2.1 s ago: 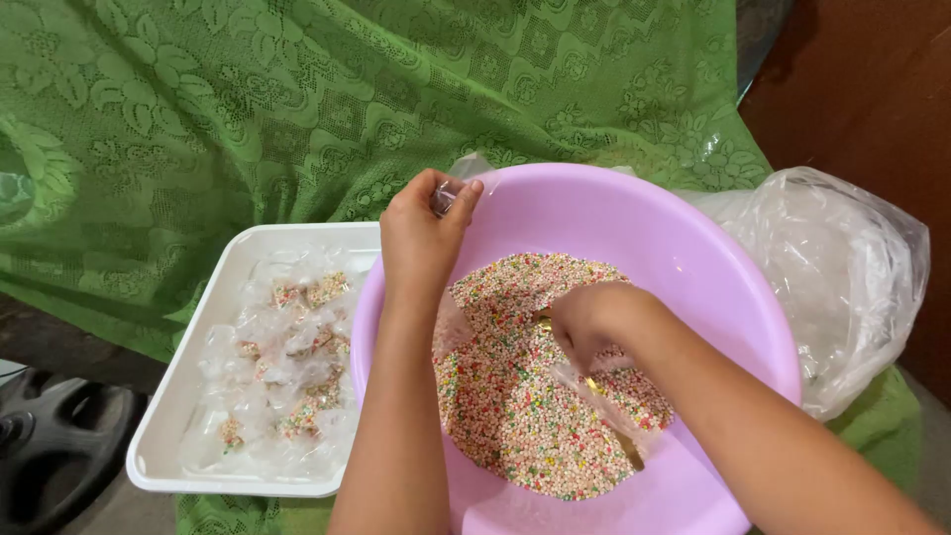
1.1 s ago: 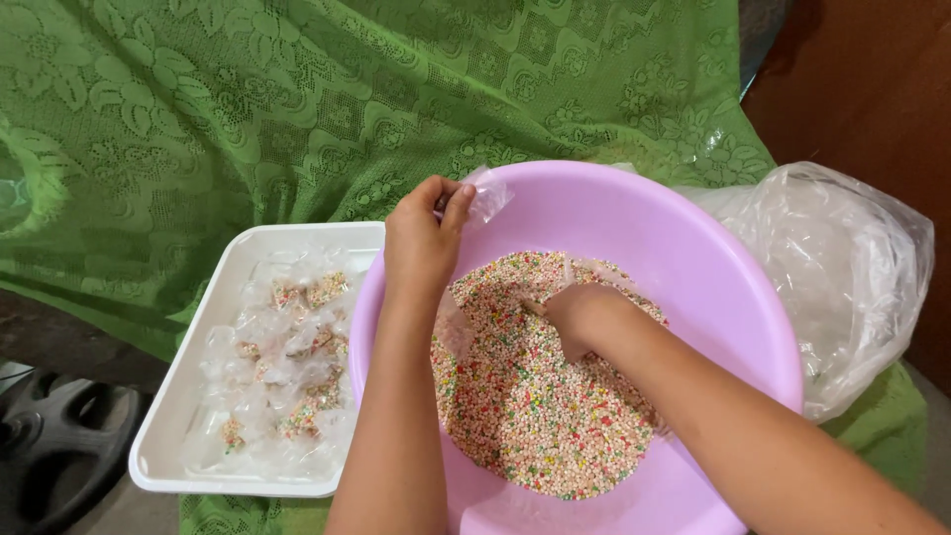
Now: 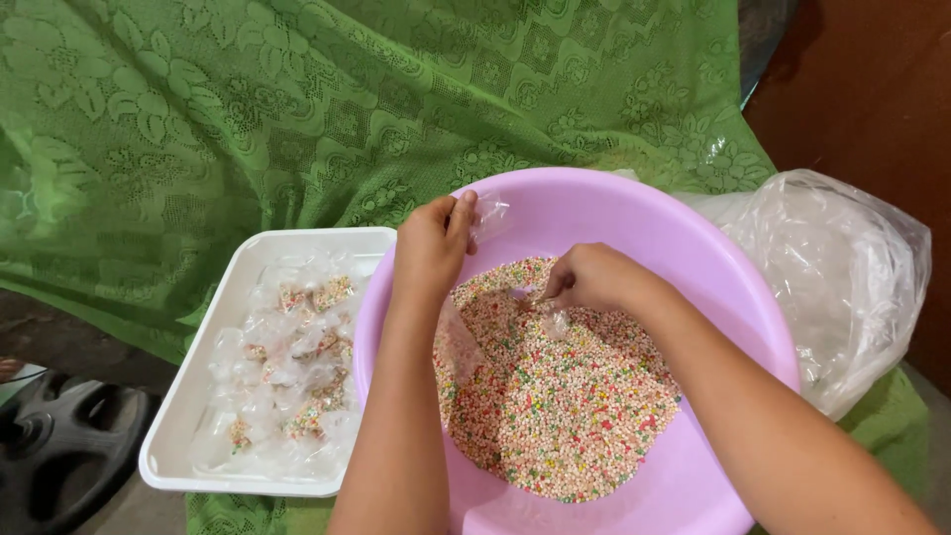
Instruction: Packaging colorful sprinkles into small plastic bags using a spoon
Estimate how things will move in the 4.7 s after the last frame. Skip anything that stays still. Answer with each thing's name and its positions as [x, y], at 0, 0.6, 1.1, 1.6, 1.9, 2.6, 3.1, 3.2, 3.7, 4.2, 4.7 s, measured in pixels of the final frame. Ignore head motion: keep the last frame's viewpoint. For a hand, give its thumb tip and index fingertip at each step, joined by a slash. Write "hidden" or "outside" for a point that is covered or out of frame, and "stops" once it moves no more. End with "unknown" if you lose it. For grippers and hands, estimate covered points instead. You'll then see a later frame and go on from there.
gold long-handled spoon: [547, 297] [572, 235] [561, 219] [581, 189] [562, 264] [584, 230] [565, 208] [575, 192] [567, 305] stops
small clear plastic bag: [478, 230] [471, 260] [472, 267] [480, 271] [473, 275] [472, 322] [470, 302] [471, 298] [472, 287] [513, 284] [519, 277]
left hand: [472, 196]/[478, 229] [479, 221]/[480, 253] [489, 216]/[497, 251] [471, 185]/[492, 188] [452, 181]/[480, 202] [483, 225]/[496, 272] [456, 193]/[488, 239] [445, 186]/[491, 228] [449, 175]/[495, 214] [520, 222]/[505, 236] [540, 209]/[552, 232]
right hand: [554, 304]/[548, 297] [590, 243]/[581, 235] [574, 228]/[567, 227] [596, 204]/[587, 193] [573, 271]/[568, 275] [594, 241]/[588, 235] [579, 215]/[567, 214] [590, 202]/[578, 197] [572, 296]/[564, 292] [525, 229]/[516, 229] [549, 191]/[551, 179]

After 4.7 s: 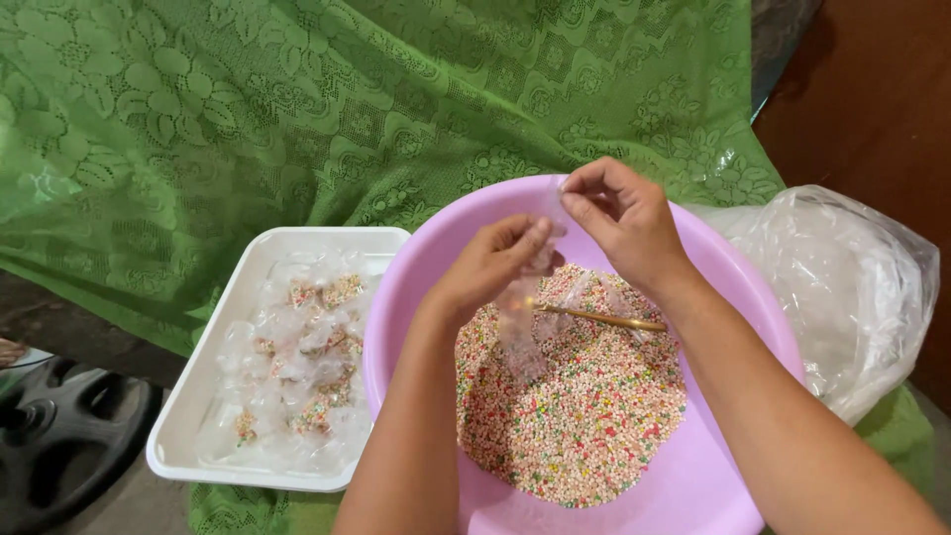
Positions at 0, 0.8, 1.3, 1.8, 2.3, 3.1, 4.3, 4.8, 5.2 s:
small clear plastic bag: [528, 282] [557, 248] [560, 250] [560, 234] [531, 228] [539, 211] [303, 286] stops
small clear plastic bag: [569, 297] [569, 297] [569, 297] [569, 297] [569, 297] [569, 297] [523, 277] [560, 232] [529, 214]
left hand: [552, 216]/[562, 239] [575, 249]/[587, 237] [570, 224]/[593, 246] [558, 266]/[546, 253] [519, 195]/[526, 197] [540, 213]/[539, 208] [477, 255]/[466, 221] [516, 239]/[514, 247] [468, 192]/[455, 181]
right hand: [562, 199]/[564, 187] [561, 199]/[578, 144] [575, 179]/[588, 142] [619, 149]/[606, 157] [545, 271]/[536, 259] [547, 217]/[550, 225] [554, 232]/[550, 223] [609, 217]/[601, 203] [613, 228]/[604, 224]

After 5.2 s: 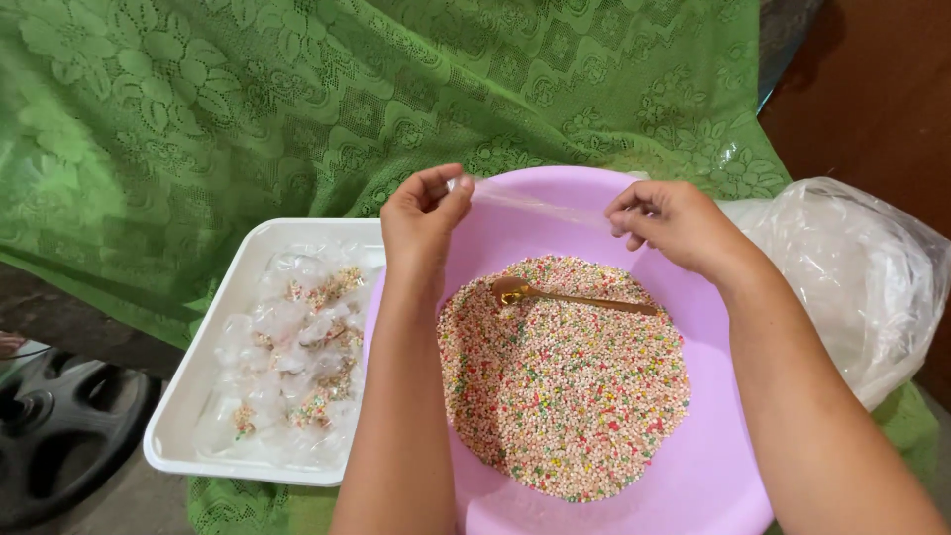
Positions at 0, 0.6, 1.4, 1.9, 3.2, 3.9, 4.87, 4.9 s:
small clear plastic bag: [535, 205] [561, 216] [566, 275] [557, 219] [530, 267] [565, 225] [472, 285] [473, 285]
left hand: [470, 183]/[457, 172] [482, 220]/[467, 218] [584, 243]/[574, 241] [562, 239]/[545, 234] [554, 244]/[537, 235] [563, 219]/[553, 191] [479, 185]/[482, 196] [480, 186]/[483, 197]
right hand: [617, 220]/[607, 216] [634, 167]/[636, 171] [626, 139]/[601, 158] [594, 186]/[605, 148] [587, 199]/[602, 186] [572, 183]/[564, 229] [601, 318]/[597, 304] [598, 322]/[596, 306]

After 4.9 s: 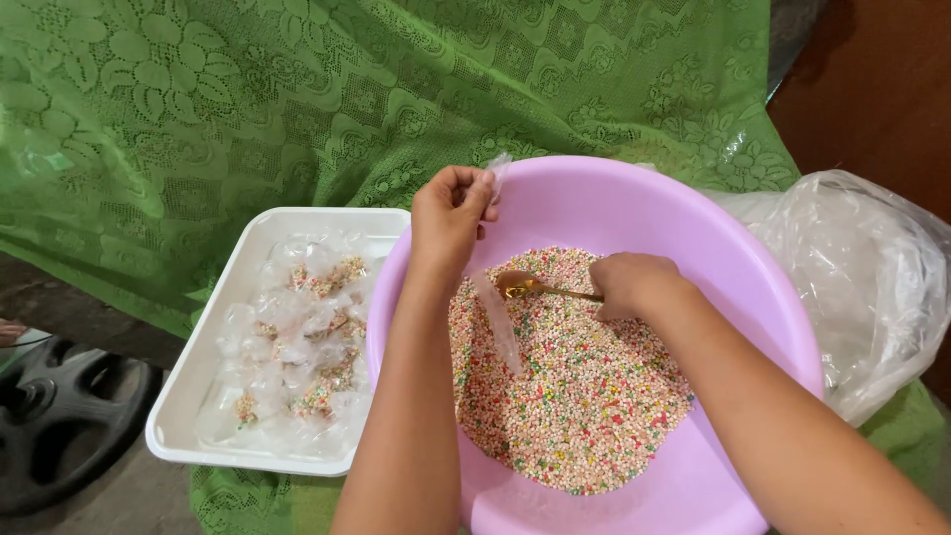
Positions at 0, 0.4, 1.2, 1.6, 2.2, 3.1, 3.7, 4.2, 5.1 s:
gold long-handled spoon: [574, 294] [577, 259] [567, 232] [595, 214] [652, 175] [677, 160] [582, 231] [621, 192] [675, 139]
small clear plastic bag: [481, 275] [469, 278] [471, 279] [480, 284] [483, 294] [493, 294] [507, 280] [483, 295] [492, 283]
left hand: [488, 175]/[490, 186] [477, 162]/[489, 188] [481, 160]/[495, 204] [488, 175]/[494, 225] [510, 197]/[503, 247] [539, 237]/[540, 232] [542, 211]/[530, 179] [498, 174]/[529, 218] [473, 158]/[526, 211]
right hand: [604, 314]/[602, 298] [603, 258]/[601, 247] [605, 185]/[594, 204] [651, 156]/[634, 177] [730, 117]/[712, 142] [775, 87]/[741, 121] [622, 185]/[610, 205] [687, 138]/[663, 159] [782, 97]/[741, 125]

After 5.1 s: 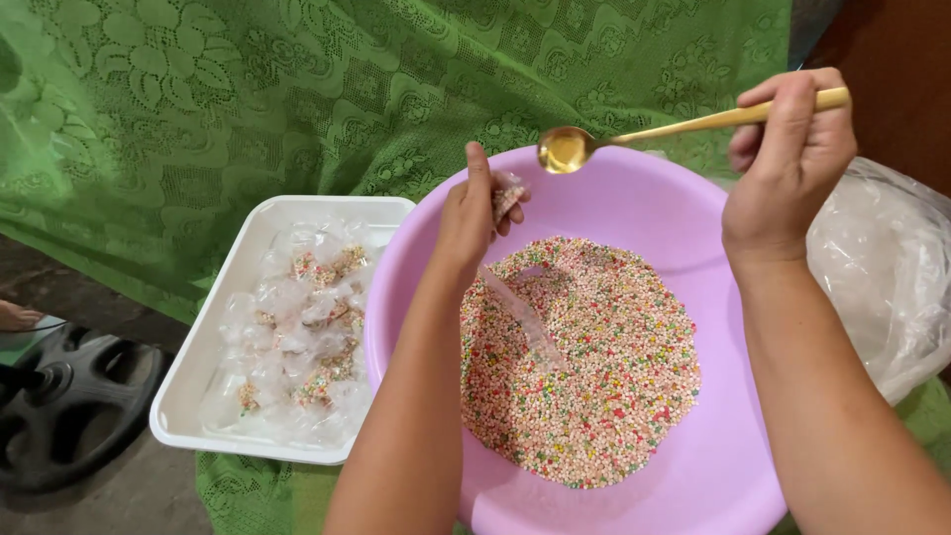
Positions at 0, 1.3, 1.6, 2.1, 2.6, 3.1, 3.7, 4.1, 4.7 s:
gold long-handled spoon: [687, 125] [577, 303] stops
small clear plastic bag: [493, 275] [575, 212] [599, 195] [594, 184] [568, 211] [564, 179] [384, 166] [260, 323] [260, 323]
left hand: [474, 145]/[530, 201] [607, 209]/[603, 161] [591, 245]/[579, 241] [536, 211]/[528, 202] [571, 208]/[572, 195] [561, 183]/[556, 176] [395, 148]/[392, 156] [268, 274]/[248, 282] [549, 190]/[548, 214]
right hand: [804, 78]/[759, 109] [576, 174]/[580, 174] [610, 141]/[620, 114] [633, 155]/[635, 147] [584, 183]/[585, 169] [560, 189]/[572, 195] [744, 179]/[747, 175] [851, 258]/[848, 243] [605, 154]/[605, 166]

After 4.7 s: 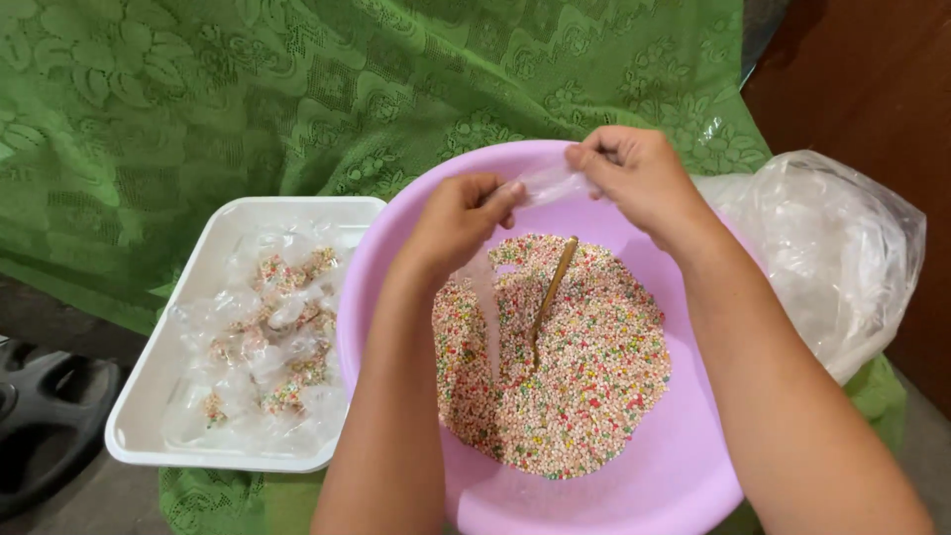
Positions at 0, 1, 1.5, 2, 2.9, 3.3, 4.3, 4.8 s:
gold long-handled spoon: [548, 297] [548, 297] [548, 297] [548, 297] [557, 309] [541, 287] [586, 197] [630, 150]
small clear plastic bag: [513, 208] [525, 203] [520, 172] [523, 205] [455, 262] [452, 267] [462, 262] [457, 290]
left hand: [519, 187]/[519, 211] [512, 204]/[508, 187] [479, 139]/[488, 140] [505, 169]/[492, 143] [475, 168]/[466, 169] [444, 141]/[463, 175] [443, 149]/[458, 209] [473, 177]/[482, 235]
right hand: [572, 150]/[573, 162] [539, 194]/[534, 192] [537, 183]/[534, 176] [526, 214]/[528, 203] [592, 286]/[575, 268] [548, 240]/[550, 243] [669, 114]/[652, 135] [723, 84]/[710, 106]

